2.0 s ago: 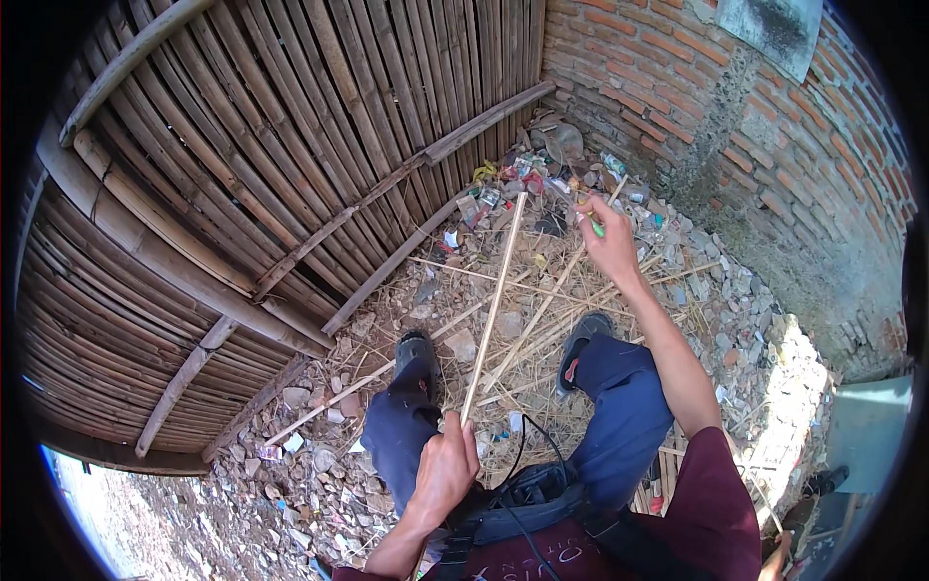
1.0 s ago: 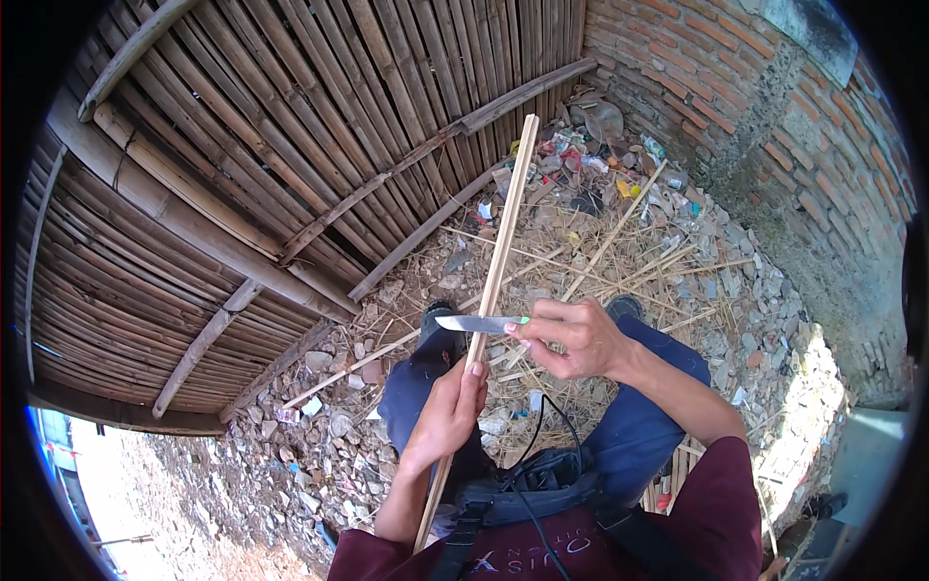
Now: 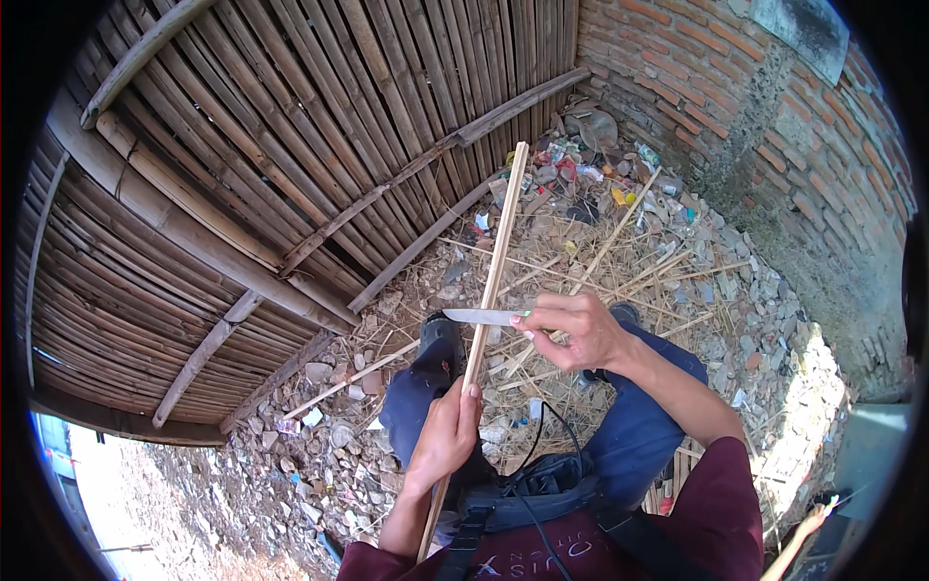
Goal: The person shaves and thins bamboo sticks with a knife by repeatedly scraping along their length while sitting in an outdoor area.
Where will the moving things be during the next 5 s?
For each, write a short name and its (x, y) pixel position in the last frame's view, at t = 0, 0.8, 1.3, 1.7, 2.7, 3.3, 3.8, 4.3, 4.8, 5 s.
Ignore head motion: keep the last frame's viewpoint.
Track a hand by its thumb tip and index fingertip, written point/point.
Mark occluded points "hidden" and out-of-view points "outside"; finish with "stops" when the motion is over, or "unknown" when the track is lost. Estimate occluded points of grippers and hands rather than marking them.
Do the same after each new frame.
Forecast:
long pale bamboo stick: (479, 338) (487, 346) (495, 351) (494, 350) (498, 354) (466, 355) (462, 337) (471, 326) (472, 334) (471, 334)
green-handled knife: (514, 318) (517, 301) (546, 250) (550, 244) (562, 230) (588, 274) (489, 344) (493, 354) (505, 331) (500, 347)
left hand: (474, 388)/(475, 404) (477, 399)/(475, 413) (484, 411)/(480, 415) (480, 416)/(475, 424) (481, 428)/(475, 432) (462, 406)/(461, 420) (456, 380)/(461, 411) (460, 388)/(467, 418) (463, 397)/(466, 429) (461, 402)/(466, 431)
right hand: (537, 328)/(523, 322) (540, 306)/(530, 301) (561, 270)/(553, 265) (564, 260)/(559, 256) (572, 241)/(569, 236) (594, 270)/(589, 271) (519, 353)/(504, 344) (519, 373)/(498, 364) (527, 357)/(508, 350) (531, 354)/(511, 347)

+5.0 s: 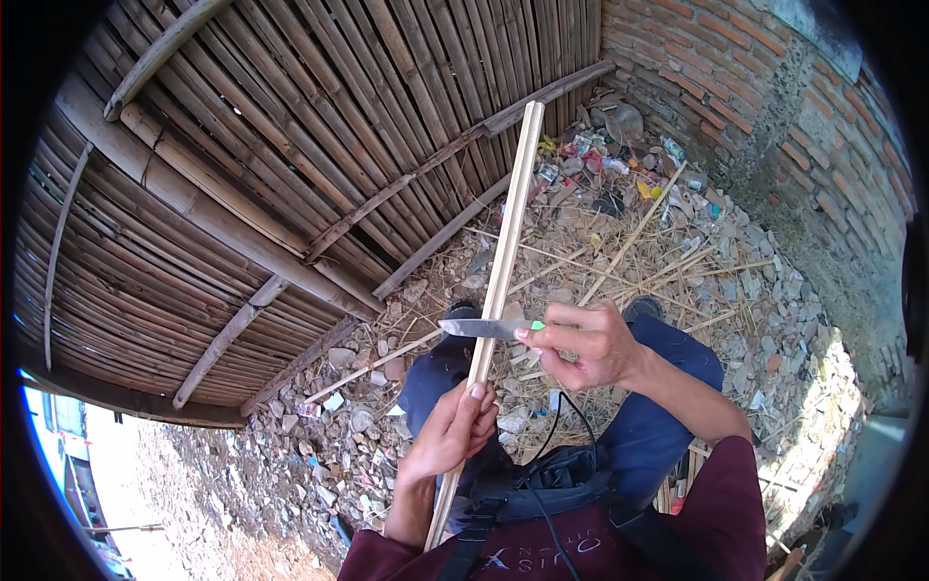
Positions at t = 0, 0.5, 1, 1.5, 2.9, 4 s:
long pale bamboo stick: (491, 317) (493, 317) (491, 319) (485, 322) (488, 344) (493, 350)
green-handled knife: (518, 330) (521, 324) (522, 321) (516, 334) (562, 241) (530, 279)
left hand: (478, 383)/(481, 413) (482, 387)/(486, 413) (480, 387)/(484, 414) (475, 394)/(477, 421) (476, 421)/(478, 441) (481, 423)/(484, 441)
right hand: (548, 339)/(529, 330) (546, 341)/(526, 333) (548, 335)/(528, 327) (546, 336)/(527, 330) (583, 257)/(573, 248) (555, 286)/(543, 281)

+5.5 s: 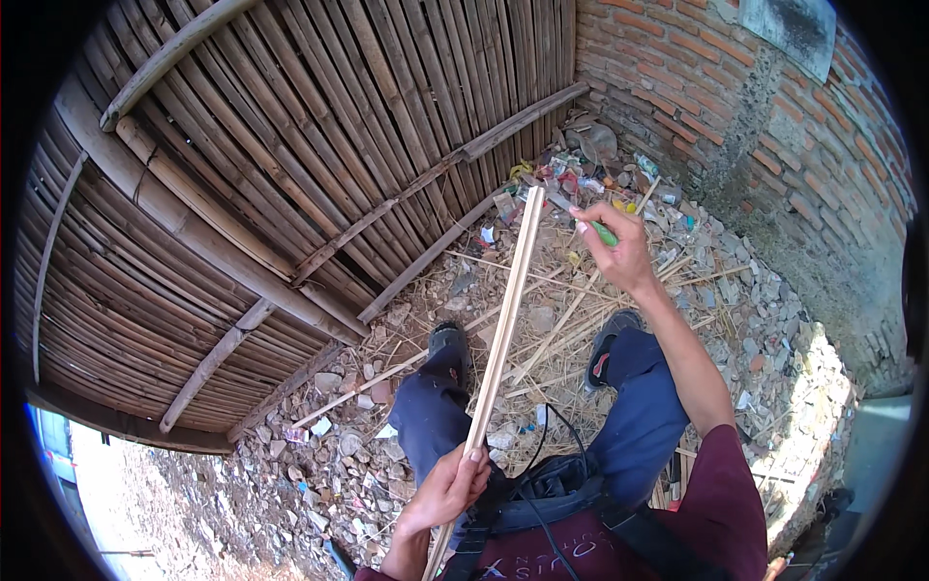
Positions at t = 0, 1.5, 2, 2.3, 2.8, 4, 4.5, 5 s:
long pale bamboo stick: (495, 366) (457, 325) (478, 323) (480, 326) (471, 339) (484, 337) (481, 341) (461, 348)
green-handled knife: (579, 215) (510, 355) (503, 369) (507, 363) (573, 239) (512, 353) (512, 349) (549, 286)
left hand: (480, 450)/(478, 473) (452, 385)/(481, 405) (473, 395)/(484, 420) (474, 396)/(483, 422) (464, 414)/(476, 438) (477, 412)/(484, 435) (475, 413)/(481, 436) (456, 420)/(466, 443)
right hand: (585, 225)/(577, 217) (535, 367)/(513, 359) (529, 378)/(505, 373) (532, 372)/(508, 366) (581, 267)/(573, 257) (540, 359)/(514, 358) (538, 354)/(515, 351) (566, 303)/(554, 292)

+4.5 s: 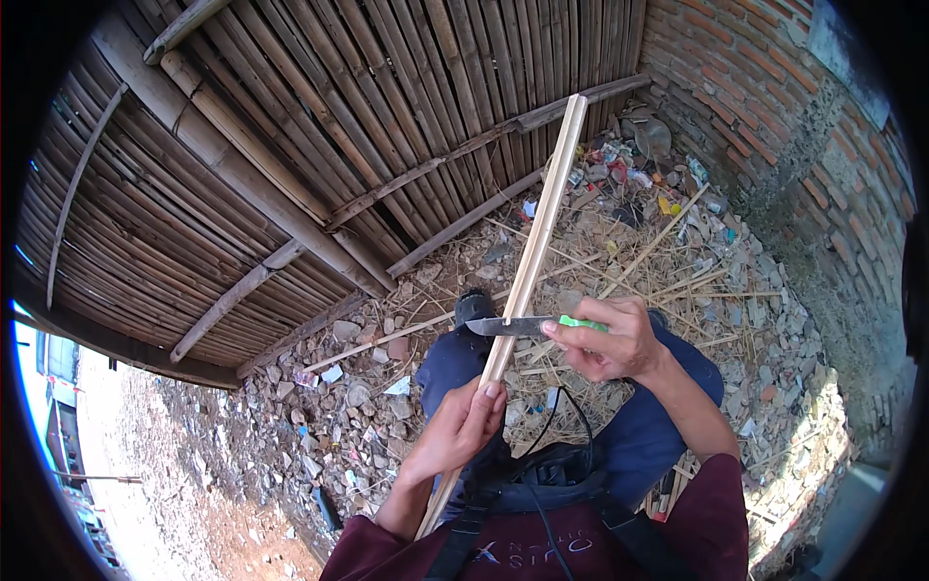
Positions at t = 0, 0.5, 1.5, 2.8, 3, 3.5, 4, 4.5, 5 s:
long pale bamboo stick: (514, 312) (492, 316) (512, 325) (506, 338) (482, 353) (508, 346) (524, 351) (527, 359) (509, 354)
green-handled knife: (544, 325) (592, 268) (545, 316) (561, 288) (683, 173) (554, 290) (612, 213) (618, 209) (621, 212)
left hand: (495, 385)/(496, 409) (474, 388)/(479, 414) (491, 399)/(491, 423) (484, 414)/(484, 439) (466, 435)/(466, 460) (485, 427)/(484, 442) (490, 440)/(486, 449) (492, 443)/(486, 451) (491, 412)/(492, 439)
right hand: (569, 336)/(547, 328) (606, 289)/(597, 275) (567, 327)/(551, 323) (584, 301)/(567, 292) (683, 190)/(678, 181) (574, 302)/(560, 290) (622, 236)/(615, 225) (629, 227)/(624, 217) (632, 237)/(627, 225)

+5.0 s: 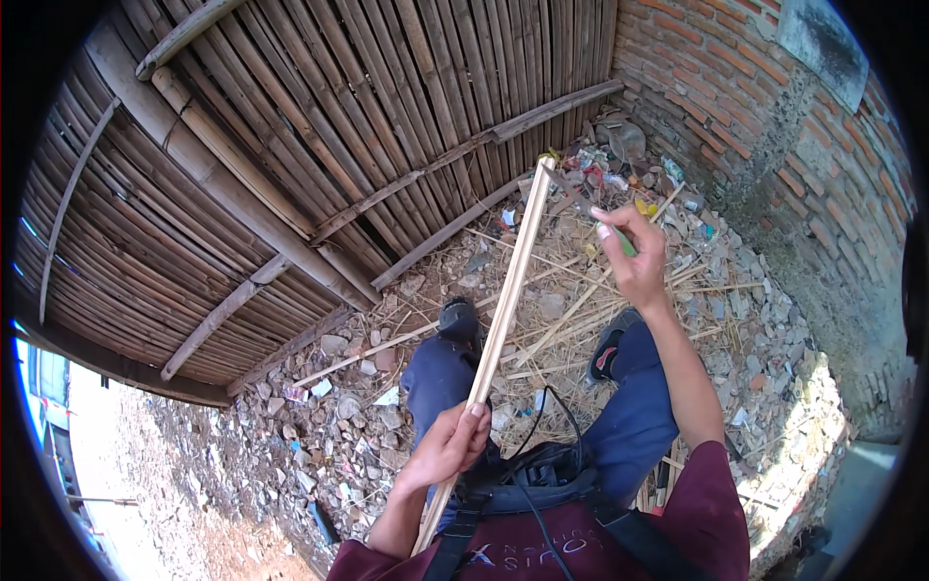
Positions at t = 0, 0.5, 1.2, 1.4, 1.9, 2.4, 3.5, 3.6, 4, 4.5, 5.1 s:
long pale bamboo stick: (492, 349) (500, 321) (467, 344) (476, 336) (487, 338) (494, 345) (464, 356) (453, 356) (455, 336) (501, 317) (512, 315)
green-handled knife: (592, 209) (537, 287) (652, 175) (561, 248) (539, 285) (535, 280) (640, 177) (636, 180) (546, 260) (516, 326) (573, 265)
left hand: (477, 406)/(480, 433) (481, 396)/(483, 425) (452, 419)/(456, 447) (458, 410)/(461, 439) (464, 417)/(467, 448) (469, 423)/(469, 451) (442, 446)/(443, 472) (439, 440)/(441, 468) (441, 392)/(450, 423) (485, 375)/(496, 398) (495, 395)/(496, 410)
right hand: (604, 232)/(598, 221) (555, 304)/(542, 294) (650, 193)/(645, 185) (582, 260)/(572, 247) (559, 296)/(543, 286) (557, 292)/(543, 282) (642, 190)/(639, 185) (644, 195)/(640, 189) (561, 273)/(553, 256) (531, 338)/(520, 324) (583, 285)/(577, 274)

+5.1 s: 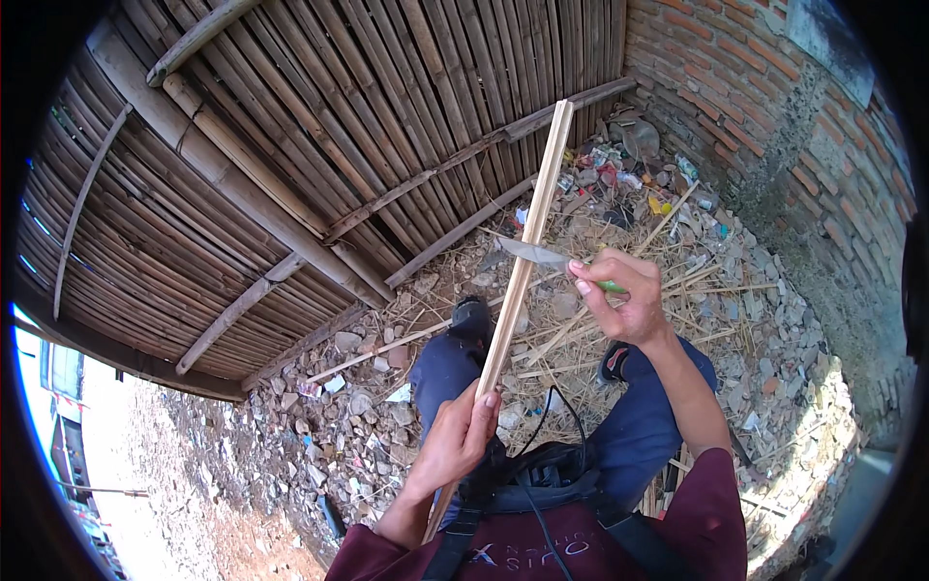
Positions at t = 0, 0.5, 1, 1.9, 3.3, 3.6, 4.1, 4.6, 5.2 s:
long pale bamboo stick: (509, 314) (527, 319) (526, 325) (518, 299) (515, 330) (528, 335) (511, 333) (516, 335) (516, 346)
green-handled knife: (569, 264) (552, 284) (573, 264) (523, 337) (593, 238) (577, 240) (651, 177) (572, 232) (601, 187)
left hand: (492, 393)/(493, 409) (503, 402)/(500, 413) (501, 412)/(494, 416) (494, 389)/(487, 390) (487, 419)/(485, 427) (490, 428)/(487, 434) (473, 443)/(472, 450) (487, 426)/(485, 435) (490, 426)/(480, 435)
right hand: (579, 284)/(572, 273) (570, 297)/(560, 287) (587, 278)/(579, 268) (544, 345)/(530, 334) (606, 253)/(598, 242) (588, 262)/(579, 253) (665, 191)/(661, 183) (585, 246)/(582, 235) (607, 212)/(600, 198)

